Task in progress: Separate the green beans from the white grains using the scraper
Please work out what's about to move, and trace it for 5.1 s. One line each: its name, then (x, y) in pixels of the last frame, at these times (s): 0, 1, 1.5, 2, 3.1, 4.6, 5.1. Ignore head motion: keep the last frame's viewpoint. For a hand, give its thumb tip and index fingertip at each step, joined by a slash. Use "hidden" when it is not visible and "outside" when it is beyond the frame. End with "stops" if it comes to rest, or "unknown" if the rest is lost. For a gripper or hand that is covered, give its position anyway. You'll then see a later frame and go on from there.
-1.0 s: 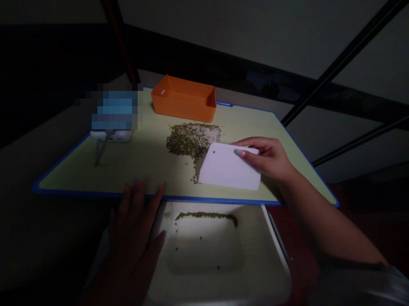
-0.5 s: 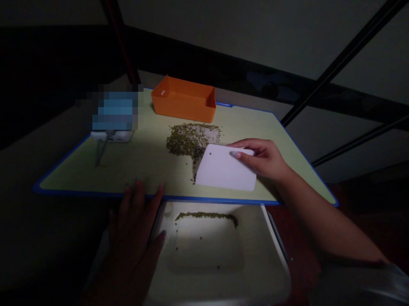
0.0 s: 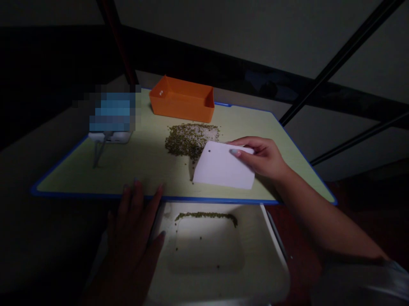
white plastic scraper: (225, 166) (206, 226) (226, 217) (240, 182) stops
right hand: (233, 151)/(228, 146) (214, 263)/(197, 232) (236, 245)/(224, 221) (260, 203)/(247, 185) (254, 166)/(249, 162) (257, 170)/(252, 164) (255, 169)/(250, 161)

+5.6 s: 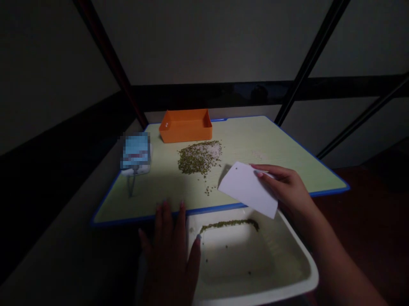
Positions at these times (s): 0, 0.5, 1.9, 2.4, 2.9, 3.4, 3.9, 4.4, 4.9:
white plastic scraper: (249, 189) (248, 187) (248, 186) (249, 184) (248, 184) (244, 180) (241, 180) stops
right hand: (255, 174)/(251, 168) (256, 173)/(251, 167) (256, 172)/(250, 166) (258, 170)/(251, 165) (253, 169)/(249, 165) (247, 166)/(243, 162) (245, 166)/(241, 161) (245, 168)/(241, 162) (242, 168)/(238, 162)

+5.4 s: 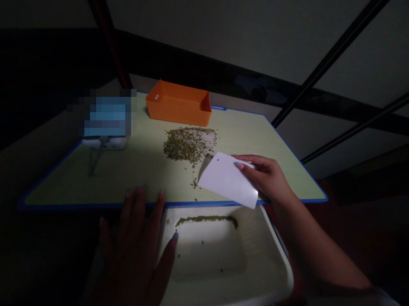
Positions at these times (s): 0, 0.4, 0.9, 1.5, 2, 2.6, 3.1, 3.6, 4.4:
white plastic scraper: (229, 178) (225, 177) (226, 178) (224, 184) (224, 180) (212, 179) (229, 166) stops
left hand: (170, 236)/(164, 199) (169, 236)/(163, 199) (169, 236)/(163, 199) (169, 236)/(163, 199) (168, 236)/(164, 199) (169, 234)/(164, 198) (168, 235)/(164, 199) (163, 232)/(162, 198) (165, 234)/(163, 198)
right hand: (237, 166)/(233, 158) (231, 163)/(227, 156) (232, 165)/(228, 157) (229, 170)/(223, 162) (231, 166)/(227, 158) (215, 166)/(209, 156) (236, 152)/(234, 145) (236, 152)/(232, 146) (235, 154)/(231, 147)

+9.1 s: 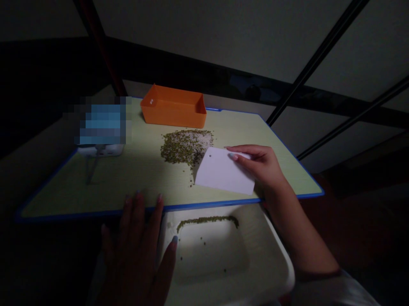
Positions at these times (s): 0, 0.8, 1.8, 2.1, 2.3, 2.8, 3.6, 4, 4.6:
white plastic scraper: (226, 170) (223, 170) (226, 167) (230, 159) (228, 164) (227, 167) (224, 176) (223, 176) (207, 173)
right hand: (230, 157)/(228, 150) (228, 157)/(225, 149) (232, 153)/(231, 147) (240, 146)/(240, 140) (233, 150)/(232, 145) (231, 151)/(227, 146) (226, 163)/(219, 157) (225, 163)/(219, 156) (209, 161)/(203, 153)

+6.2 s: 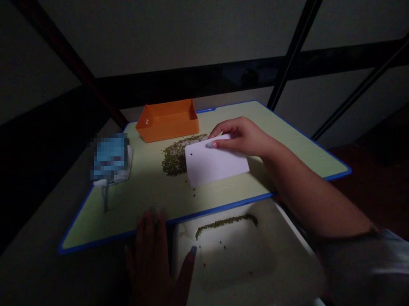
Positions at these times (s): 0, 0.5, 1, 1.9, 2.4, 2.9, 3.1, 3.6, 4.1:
white plastic scraper: (216, 161) (215, 164) (218, 170) (216, 172) (210, 174) (213, 181) (215, 181) (206, 179) (193, 186)
right hand: (210, 147)/(211, 145) (207, 151)/(208, 150) (207, 160)/(211, 157) (207, 160)/(211, 157) (202, 160)/(206, 159) (204, 170)/(215, 166) (204, 169)/(218, 164) (199, 166)/(210, 163) (187, 172)/(194, 170)

